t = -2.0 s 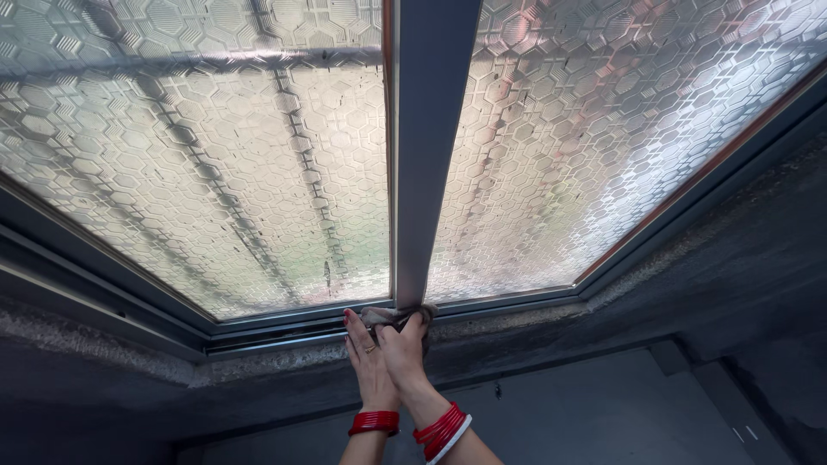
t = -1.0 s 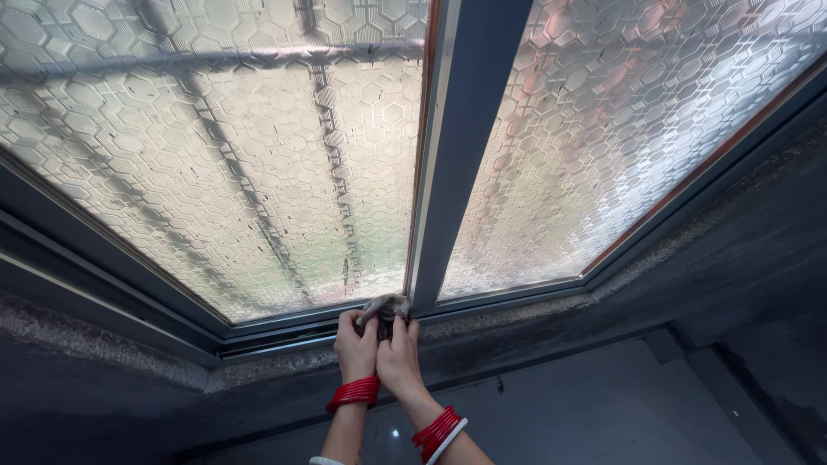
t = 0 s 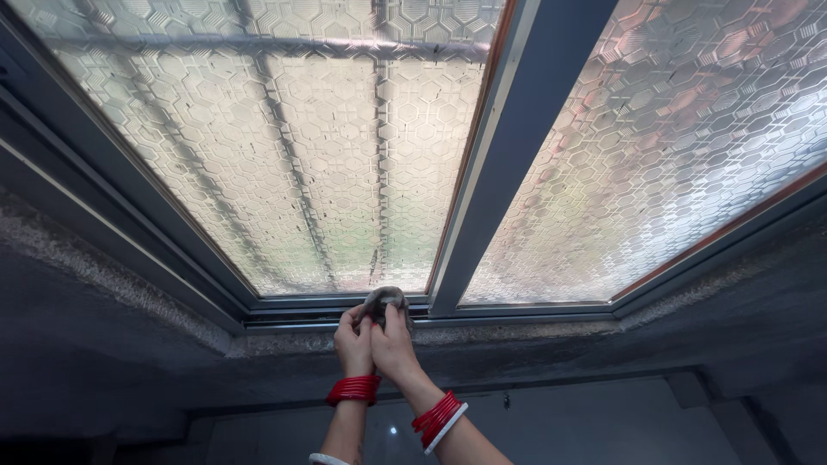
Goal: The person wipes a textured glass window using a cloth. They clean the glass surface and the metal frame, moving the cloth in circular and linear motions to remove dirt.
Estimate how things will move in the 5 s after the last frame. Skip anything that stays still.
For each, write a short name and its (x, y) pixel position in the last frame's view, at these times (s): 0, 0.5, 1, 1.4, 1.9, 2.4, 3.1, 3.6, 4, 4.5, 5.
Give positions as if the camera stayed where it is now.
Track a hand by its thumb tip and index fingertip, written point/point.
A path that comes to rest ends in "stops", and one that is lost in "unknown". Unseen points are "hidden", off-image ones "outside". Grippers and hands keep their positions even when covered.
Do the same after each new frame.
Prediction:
gray cleaning cloth: (382, 302) (384, 309) (384, 310) (358, 312) (371, 307) (349, 314) (447, 329) (473, 324) (497, 322) stops
left hand: (368, 315)/(367, 307) (369, 318)/(367, 313) (369, 318)/(368, 313) (341, 320)/(339, 316) (362, 318)/(354, 308) (341, 327)/(335, 312) (420, 335)/(422, 334) (460, 333)/(452, 328) (485, 336)/(473, 325) stops
right hand: (374, 320)/(381, 303) (381, 327)/(384, 310) (380, 329)/(380, 314) (351, 330)/(356, 309) (371, 328)/(381, 302) (350, 335)/(357, 317) (454, 334)/(466, 332) (472, 324)/(479, 317) (496, 323)/(503, 317) stops

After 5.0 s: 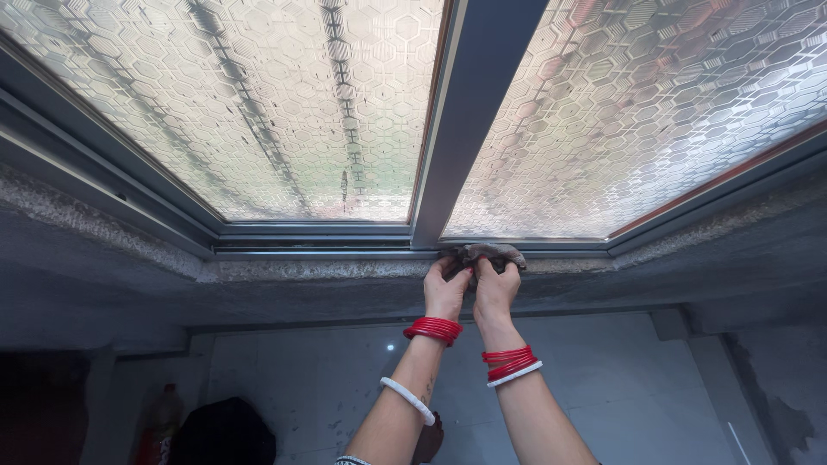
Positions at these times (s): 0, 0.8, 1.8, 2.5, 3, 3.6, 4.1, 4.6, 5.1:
gray cleaning cloth: (482, 256) (464, 256) (381, 257) (303, 255) (290, 253) (286, 252) (270, 249) (250, 246) (248, 249)
left hand: (469, 268)/(456, 255) (451, 265)/(428, 256) (376, 265)/(360, 250) (302, 264)/(285, 248) (292, 265)/(266, 249) (299, 263)/(253, 256) (279, 263)/(245, 254) (260, 260)/(223, 253) (260, 257)/(209, 251)
right hand: (482, 256)/(489, 249) (468, 256)/(473, 252) (383, 257)/(383, 257) (307, 257)/(304, 254) (293, 257)/(294, 253) (302, 258)/(298, 251) (286, 254)/(284, 250) (271, 254)/(265, 251) (273, 254)/(265, 254)

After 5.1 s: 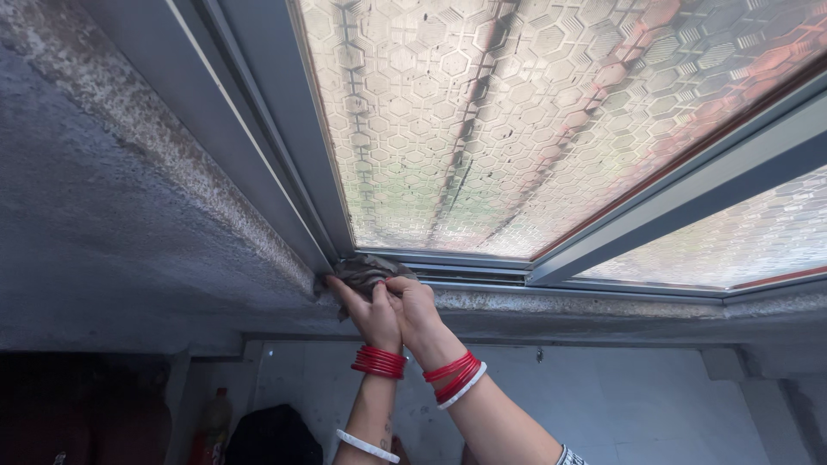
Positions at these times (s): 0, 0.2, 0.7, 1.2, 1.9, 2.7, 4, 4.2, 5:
gray cleaning cloth: (366, 274) (391, 274) (460, 280) (513, 287) (572, 295) (670, 307) (519, 281) (531, 282) (564, 276)
left hand: (378, 283)/(328, 274) (403, 285)/(352, 274) (463, 294)/(411, 280) (534, 297)/(490, 272) (567, 300)/(520, 288) (656, 307)/(631, 290) (519, 289)/(480, 265) (532, 287)/(500, 262) (541, 283)/(539, 257)
right hand: (390, 281)/(380, 280) (422, 282)/(418, 278) (486, 287)/(497, 274) (549, 295)/(551, 292) (585, 295)/(595, 281) (679, 303)/(707, 287) (521, 288)/(525, 279) (530, 287)/(535, 276) (552, 282)/(563, 269)

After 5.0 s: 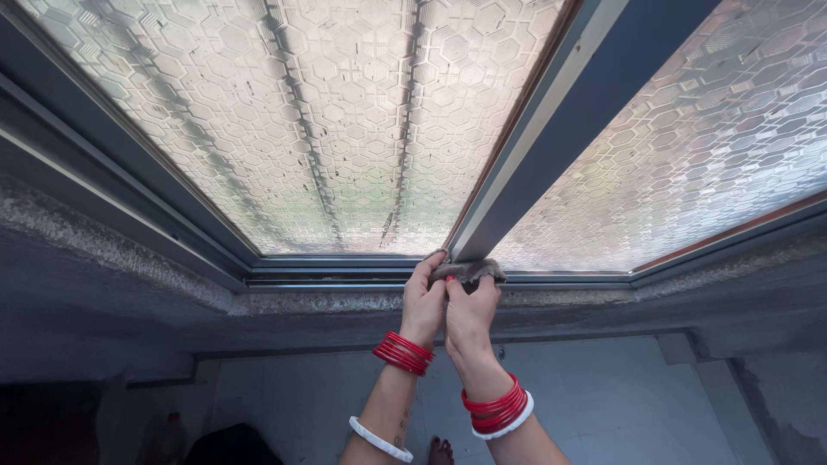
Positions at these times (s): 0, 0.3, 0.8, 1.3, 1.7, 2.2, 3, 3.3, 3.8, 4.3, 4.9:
gray cleaning cloth: (465, 271) (446, 282) (407, 271) (346, 270) (348, 271) (269, 280) (262, 279) (240, 307) (226, 279) (237, 272) (222, 267)
left hand: (444, 279)/(444, 254) (434, 284)/(430, 265) (394, 277)/(382, 266) (331, 278)/(314, 270) (336, 281)/(323, 272) (269, 291)/(255, 289) (257, 299)/(250, 295) (254, 308)/(256, 299) (215, 282)/(238, 276) (226, 278)/(242, 270) (210, 269)/(219, 259)
right hand: (451, 277)/(465, 264) (442, 281)/(451, 269) (421, 268)/(427, 268) (352, 270)/(367, 269) (351, 275)/(358, 265) (271, 296)/(273, 275) (258, 287)/(265, 282) (251, 316)/(253, 296) (225, 287)/(240, 275) (231, 273)/(245, 259) (228, 275)/(241, 259)

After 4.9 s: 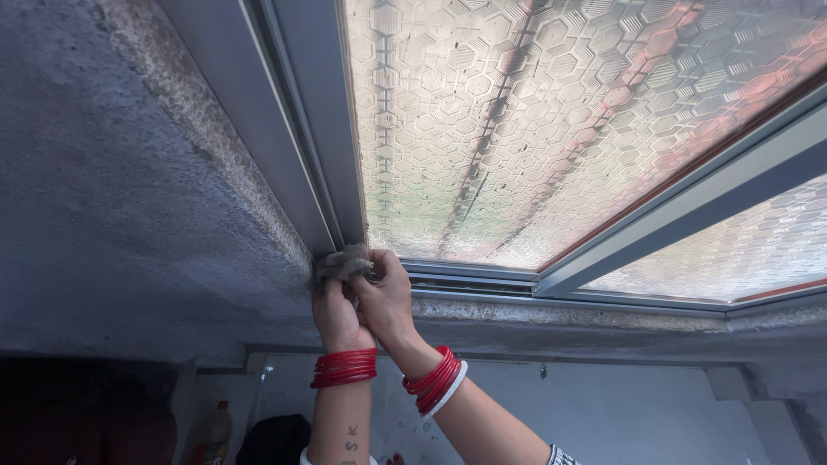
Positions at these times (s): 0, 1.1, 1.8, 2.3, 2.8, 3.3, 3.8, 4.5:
gray cleaning cloth: (344, 265) (339, 233) (333, 213) (324, 197) (332, 195) (369, 218) (381, 229) (415, 229)
left hand: (335, 266)/(337, 258) (319, 248)/(330, 245) (356, 254)/(333, 218) (415, 231)/(337, 196) (414, 235)/(358, 193) (440, 253)/(413, 213) (439, 267)/(414, 226) (466, 263)/(446, 225)
right hand: (352, 273)/(361, 259) (349, 245)/(355, 220) (366, 206)/(362, 190) (345, 201)/(340, 160) (359, 203)/(351, 161) (397, 229)/(390, 195) (410, 243)/(398, 216) (443, 246)/(444, 219)

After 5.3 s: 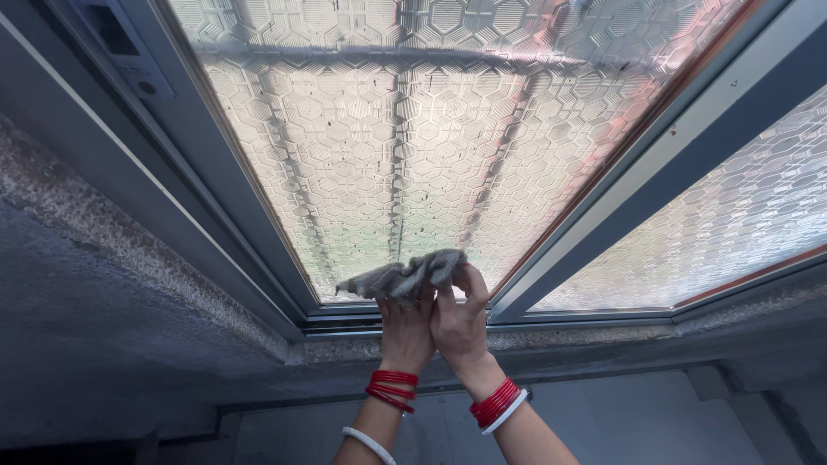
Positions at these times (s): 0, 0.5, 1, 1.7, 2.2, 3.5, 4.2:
gray cleaning cloth: (403, 276) (436, 269) (451, 279) (441, 279) (421, 282) (355, 261) (342, 277)
left hand: (439, 307)/(427, 271) (459, 301)/(454, 268) (462, 316)/(466, 283) (448, 317)/(456, 290) (436, 318)/(439, 289) (389, 289)/(371, 260) (388, 302)/(367, 271)
right hand: (435, 286)/(438, 262) (467, 280)/(473, 254) (469, 300)/(490, 271) (457, 308)/(483, 273) (442, 308)/(458, 276) (373, 291)/(383, 253) (350, 299)/(356, 268)

